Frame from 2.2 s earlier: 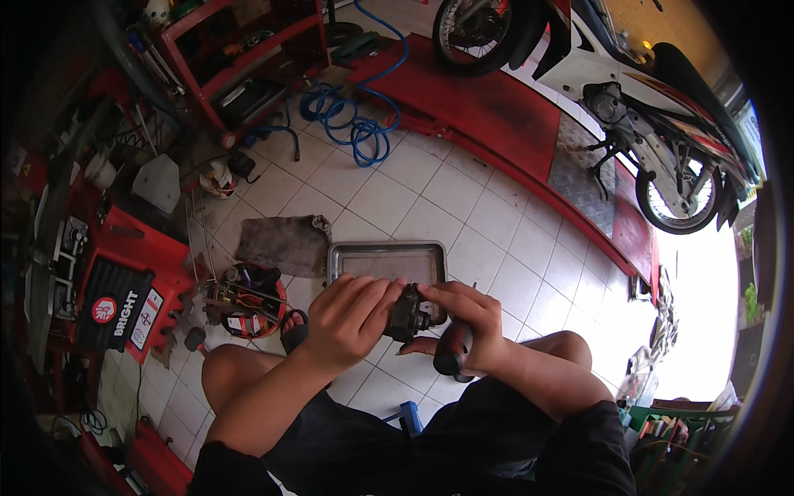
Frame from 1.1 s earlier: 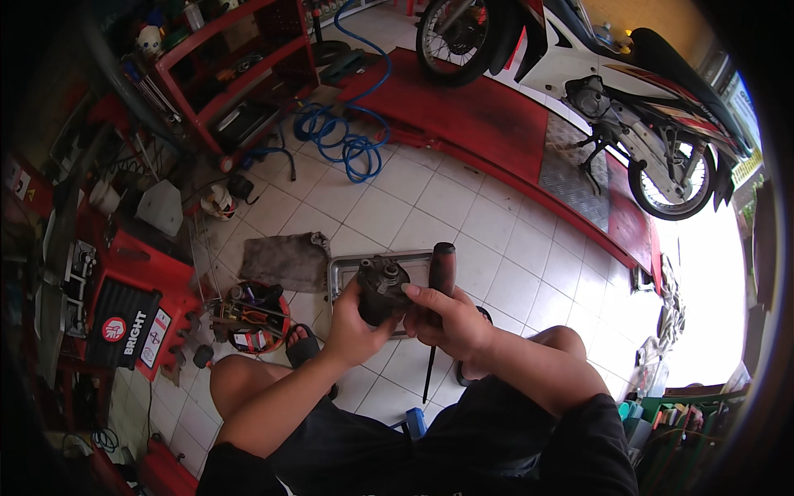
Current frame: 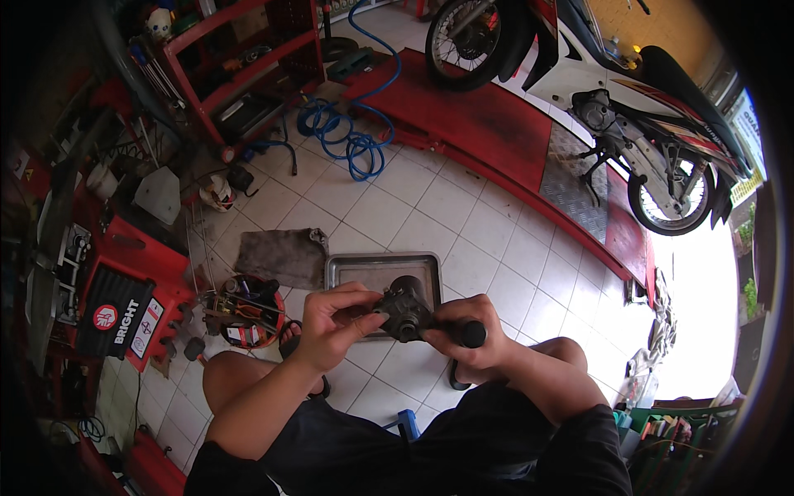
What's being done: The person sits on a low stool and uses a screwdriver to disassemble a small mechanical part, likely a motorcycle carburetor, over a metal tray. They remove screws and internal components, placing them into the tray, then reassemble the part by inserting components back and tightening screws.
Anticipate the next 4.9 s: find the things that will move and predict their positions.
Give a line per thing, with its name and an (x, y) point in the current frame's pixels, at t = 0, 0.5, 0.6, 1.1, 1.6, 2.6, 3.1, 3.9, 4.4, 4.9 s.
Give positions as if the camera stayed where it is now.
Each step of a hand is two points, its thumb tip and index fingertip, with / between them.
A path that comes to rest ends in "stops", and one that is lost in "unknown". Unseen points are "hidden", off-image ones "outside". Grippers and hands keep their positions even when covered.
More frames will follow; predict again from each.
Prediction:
dark cylindrical starter motor: (404, 309) (411, 318) (413, 320) (415, 323) (421, 360) (371, 277) (296, 246) (304, 281) (387, 315) (370, 309)
long screwdriver with red-brown handle: (464, 332) (456, 359) (456, 360) (456, 359) (463, 372) (400, 309) (441, 314) (426, 304) (499, 258) (451, 310)
small metal screw: hidden hidden hidden hidden hidden hidden hidden hidden (449, 256) (402, 312)
left hand: (380, 321)/(384, 299) (369, 345)/(387, 327) (369, 346)/(387, 329) (377, 355)/(398, 337) (373, 377)/(381, 370) (366, 273)/(360, 277) (285, 253)/(274, 247) (259, 294)/(321, 247) (386, 338)/(382, 286) (382, 326)/(367, 278)
right hand: (431, 341)/(437, 334) (426, 355)/(433, 340) (426, 357)/(433, 342) (427, 360)/(434, 345) (442, 361)/(446, 353) (402, 314)/(399, 297) (434, 316)/(444, 313) (426, 310)/(428, 304) (452, 265)/(453, 250) (416, 320)/(412, 307)

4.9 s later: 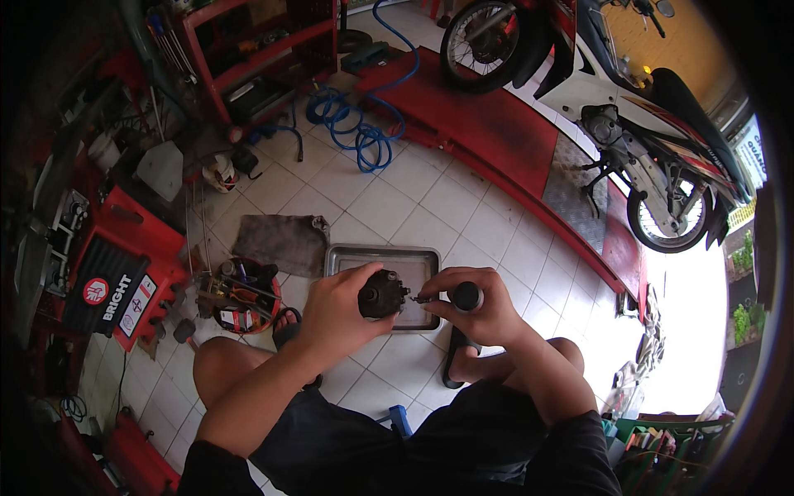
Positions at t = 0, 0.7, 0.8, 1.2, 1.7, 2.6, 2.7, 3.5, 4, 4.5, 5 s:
dark cylindrical starter motor: (382, 295) (398, 343) (398, 343) (423, 325) (408, 300) (401, 295) (402, 295) (400, 289) (399, 290) (406, 294) (393, 298)
long screwdriver with red-brown handle: (465, 299) (469, 307) (471, 306) (477, 301) (462, 322) (454, 317) (454, 318) (440, 314) (445, 318) (522, 240) (558, 217)
left hand: (393, 313)/(382, 263) (376, 313)/(404, 309) (374, 307)/(400, 306) (405, 330)/(415, 289) (406, 324)/(408, 271) (407, 318)/(400, 267) (409, 318)/(402, 266) (403, 310)/(398, 267) (403, 312)/(399, 268) (375, 274)/(395, 275) (368, 268)/(395, 271)
right hand: (430, 308)/(427, 295) (426, 336)/(425, 322) (428, 335)/(427, 320) (435, 327)/(435, 314) (452, 332)/(437, 308) (438, 315)/(434, 295) (441, 316)/(436, 295) (439, 318)/(430, 291) (444, 321)/(434, 296) (497, 262)/(491, 242) (542, 224)/(528, 214)

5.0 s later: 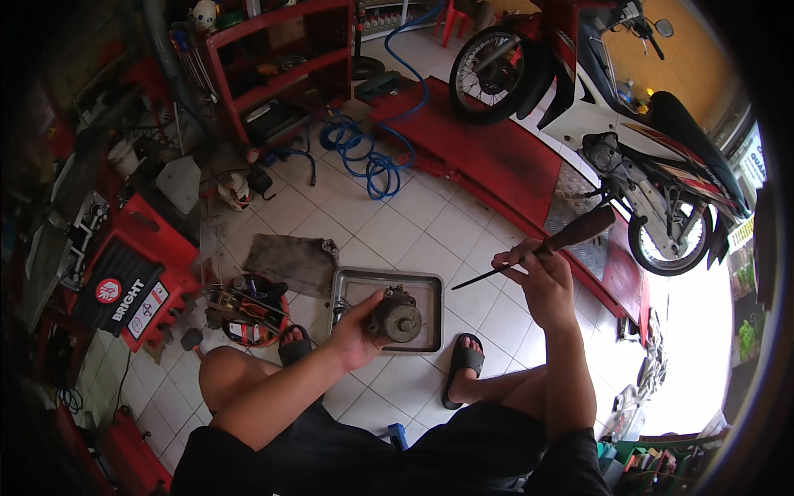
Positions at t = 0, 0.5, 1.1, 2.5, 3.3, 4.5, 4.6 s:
dark cylindrical starter motor: (396, 317) (401, 354) (406, 346) (408, 328) (378, 318) (361, 298) (360, 299)
long screwdriver with red-brown handle: (548, 246) (538, 361) (523, 358) (492, 320) (495, 375) (480, 357) (480, 363)
left hand: (373, 289)/(398, 293) (387, 323)/(405, 333) (390, 313)/(405, 323) (386, 310)/(404, 312) (359, 307)/(368, 274) (347, 287)/(354, 255) (348, 288)/(355, 256)
right hand: (533, 251)/(521, 243) (512, 373)/(494, 361) (490, 351)/(477, 356) (554, 346)/(555, 263) (516, 393)/(511, 372) (516, 376)/(504, 368) (518, 374)/(499, 374)

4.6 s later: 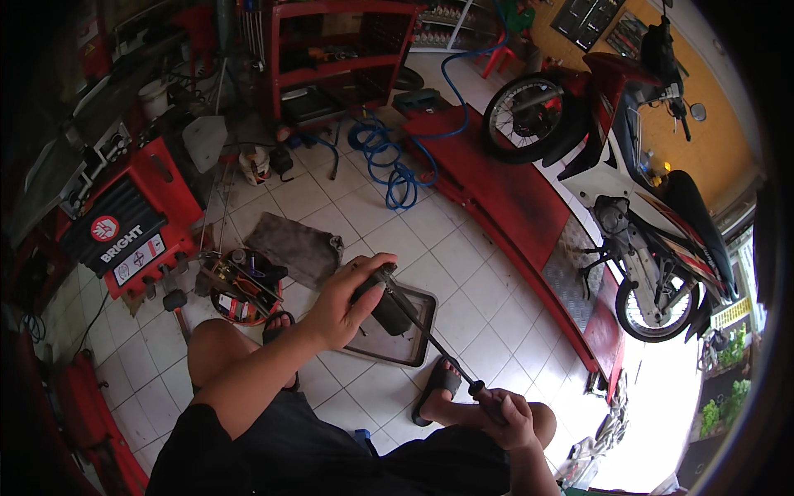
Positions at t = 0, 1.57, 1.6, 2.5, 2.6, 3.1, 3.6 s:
dark cylindrical starter motor: (387, 301) (396, 342) (395, 341) (393, 345) (398, 346) (404, 345) (406, 354)
long screwdriver with red-brown handle: (471, 383) (382, 432) (381, 432) (392, 424) (391, 424) (389, 422) (392, 428)
left hand: (380, 288)/(389, 259) (408, 333)/(425, 319) (408, 333)/(426, 319) (412, 329)/(421, 323) (415, 330)/(424, 324) (421, 330)/(430, 323) (423, 341)/(434, 330)
right hand: (506, 398)/(486, 396) (374, 427)/(377, 420) (375, 421)/(377, 415) (387, 410)/(385, 402) (387, 411)/(387, 399) (397, 403)/(388, 391) (392, 416)/(389, 408)

